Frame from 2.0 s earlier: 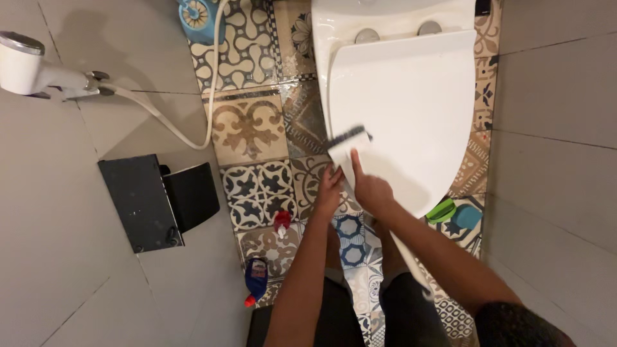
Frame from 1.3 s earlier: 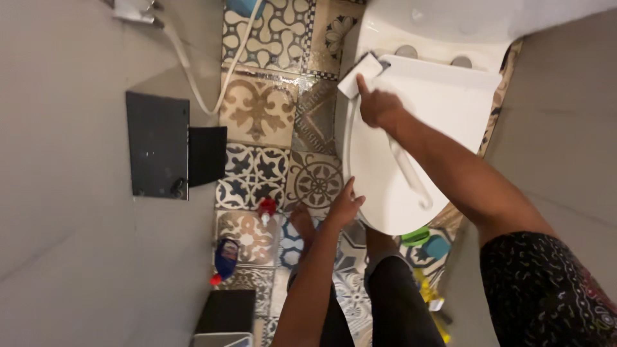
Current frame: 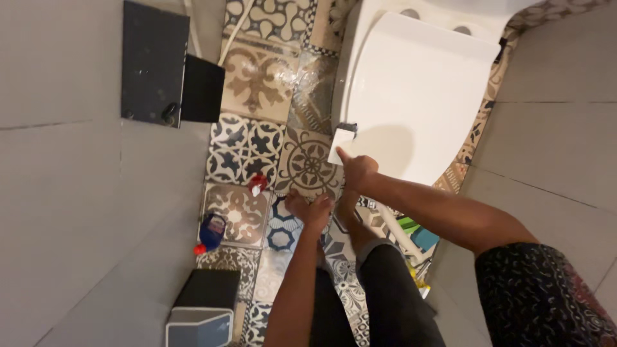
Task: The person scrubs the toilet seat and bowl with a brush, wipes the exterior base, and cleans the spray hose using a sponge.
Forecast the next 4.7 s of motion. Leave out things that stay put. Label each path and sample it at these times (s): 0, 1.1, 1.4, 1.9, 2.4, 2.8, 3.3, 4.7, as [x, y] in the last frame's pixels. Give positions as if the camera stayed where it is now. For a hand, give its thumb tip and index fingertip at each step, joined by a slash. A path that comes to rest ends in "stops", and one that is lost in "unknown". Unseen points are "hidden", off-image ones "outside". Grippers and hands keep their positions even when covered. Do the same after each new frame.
white long-handled scrub brush: [342, 147] [369, 185] [376, 195] [383, 215] [413, 200] [441, 215] [419, 182] [475, 83]
white toilet lid: [416, 101] [416, 101] [416, 101] [416, 101] [416, 101] [403, 124] [432, 36] [435, 8]
left hand: [335, 196]/[335, 194] [369, 186]/[360, 173] [386, 200]/[371, 185] [380, 195]/[389, 187] [380, 206]/[398, 184] [392, 208]/[413, 189] [478, 17]/outside [353, 162]/[351, 135]
right hand: [352, 170]/[342, 140] [368, 200]/[360, 204] [377, 214]/[374, 217] [380, 222]/[383, 222] [414, 208]/[410, 206] [437, 221]/[434, 221] [416, 187]/[423, 193] [472, 93]/[482, 99]

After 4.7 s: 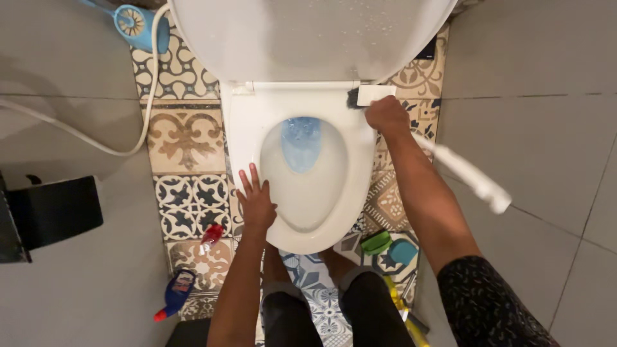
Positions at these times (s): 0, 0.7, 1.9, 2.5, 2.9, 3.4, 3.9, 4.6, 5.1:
white long-handled scrub brush: [375, 95] [373, 116] [348, 193] [338, 215] [325, 214] [285, 214] [288, 228] [279, 205] [307, 222]
left hand: [275, 205]/[266, 180] [277, 202]/[250, 172] [277, 220]/[265, 178] [283, 227]/[264, 193] [284, 232]/[266, 205] [267, 237]/[253, 211] [255, 229]/[237, 215] [263, 229]/[257, 216] [291, 246]/[273, 219]
right hand: [373, 107]/[389, 107] [371, 125]/[387, 123] [339, 201]/[354, 208] [331, 215]/[350, 220] [313, 223]/[334, 220] [284, 227]/[303, 216] [280, 232]/[298, 216] [283, 219]/[298, 211] [305, 226]/[324, 218]

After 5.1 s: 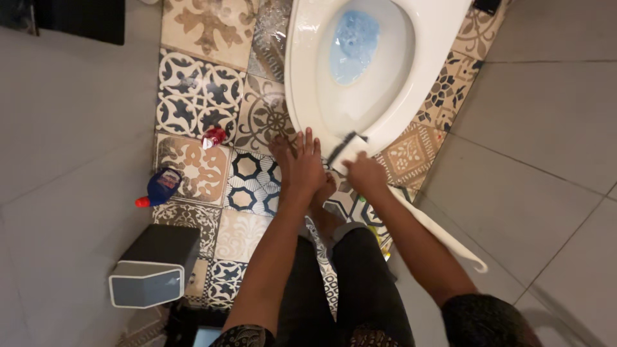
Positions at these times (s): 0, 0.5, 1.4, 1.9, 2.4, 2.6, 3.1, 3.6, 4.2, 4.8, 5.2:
white long-handled scrub brush: [349, 153] [380, 141] [309, 89] [309, 45] [316, 15] outside outside outside outside [449, 14] [466, 16]
left hand: [326, 172]/[315, 140] [330, 166]/[316, 134] [285, 118]/[284, 106] [275, 105]/[279, 100] [280, 65]/[278, 55] [285, 56]/[281, 44] [294, 40]/[286, 26] [316, 48]/[301, 15] [309, 57]/[296, 17] stops
right hand: [348, 156]/[365, 155] [369, 150]/[386, 153] [309, 97]/[326, 96] [303, 64]/[323, 63] [315, 21]/[335, 30] outside/[346, 16] outside/[355, 3] outside/[378, 5] outside/[387, 23] [447, 8]/[434, 37] [464, 13]/[452, 38]

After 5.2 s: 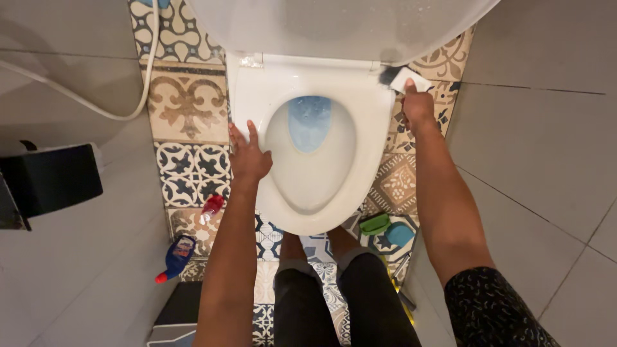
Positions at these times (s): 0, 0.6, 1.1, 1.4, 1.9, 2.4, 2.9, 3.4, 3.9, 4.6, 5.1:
white long-handled scrub brush: [409, 81] [398, 127] [283, 114] [273, 177] [251, 151] [252, 121] [374, 228] [386, 179] [367, 113] [403, 52] [409, 11]
white toilet seat: [309, 149] [309, 149] [309, 149] [309, 149] [309, 149] [309, 149] [304, 146] [322, 102] [314, 38] outside outside
left hand: [270, 154]/[247, 122] [270, 175]/[247, 144] [270, 195]/[239, 169] [257, 209]/[236, 187] [247, 217]/[242, 203] [252, 211]/[250, 201] [250, 204]/[255, 202] [166, 103]/[198, 111] outside [355, 54]/outside [383, 89]/[363, 29]
right hand: [406, 79]/[401, 102] [395, 130]/[406, 139] [284, 130]/[302, 119] [269, 184]/[286, 172] [249, 161]/[268, 151] [253, 131]/[273, 128] [369, 233]/[366, 235] [376, 190]/[374, 190] [368, 127]/[378, 127] [398, 61]/[405, 60] [390, 48]/[409, 25]

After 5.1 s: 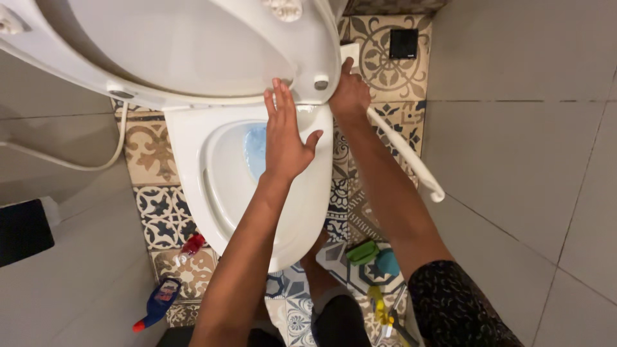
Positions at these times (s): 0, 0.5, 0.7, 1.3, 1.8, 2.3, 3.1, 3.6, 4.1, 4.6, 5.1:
white long-handled scrub brush: [350, 56] [336, 101] [339, 99] [356, 63] [335, 113] [266, 115] [193, 131] [176, 121] [75, 115] [153, 151] [155, 183]
left hand: [320, 134]/[283, 87] [316, 131]/[281, 83] [313, 131]/[278, 83] [309, 130]/[279, 81] [288, 132]/[273, 83] [219, 192]/[208, 165] [174, 201]/[194, 196] outside/[14, 235] outside [1, 209]/[16, 227] [124, 319]/[112, 324]
right hand: [339, 90]/[353, 68] [344, 124]/[352, 98] [354, 117]/[354, 86] [353, 100]/[351, 67] [341, 138]/[348, 108] [271, 152]/[278, 113] [195, 163]/[205, 128] [163, 135]/[192, 119] [98, 117]/[144, 109] [195, 159]/[223, 156] [189, 197]/[204, 164]

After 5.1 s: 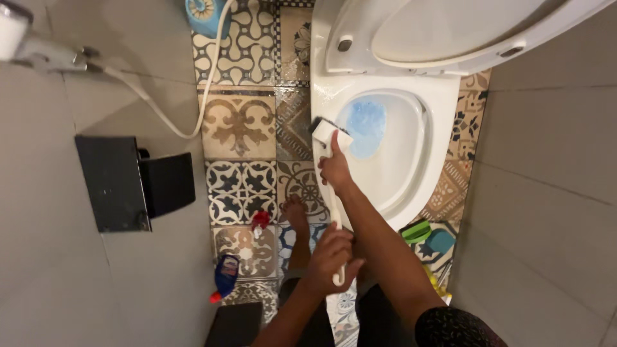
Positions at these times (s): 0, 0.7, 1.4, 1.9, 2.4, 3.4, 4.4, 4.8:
white long-handled scrub brush: [332, 136] [326, 133] [344, 200] [357, 186] [359, 189] [366, 201] [395, 212] [455, 176]
left hand: [358, 250]/[348, 254] [368, 248]/[364, 261] [424, 300]/[418, 305] [369, 270]/[358, 245] [355, 207]/[327, 181] [353, 208]/[326, 189] [364, 207]/[347, 193] [422, 211]/[412, 202]
right hand: [324, 158]/[338, 128] [325, 144]/[326, 112] [349, 211]/[345, 183] [369, 201]/[369, 183] [373, 207]/[372, 190] [393, 208]/[378, 192] [415, 238]/[406, 207] [463, 215]/[466, 183]

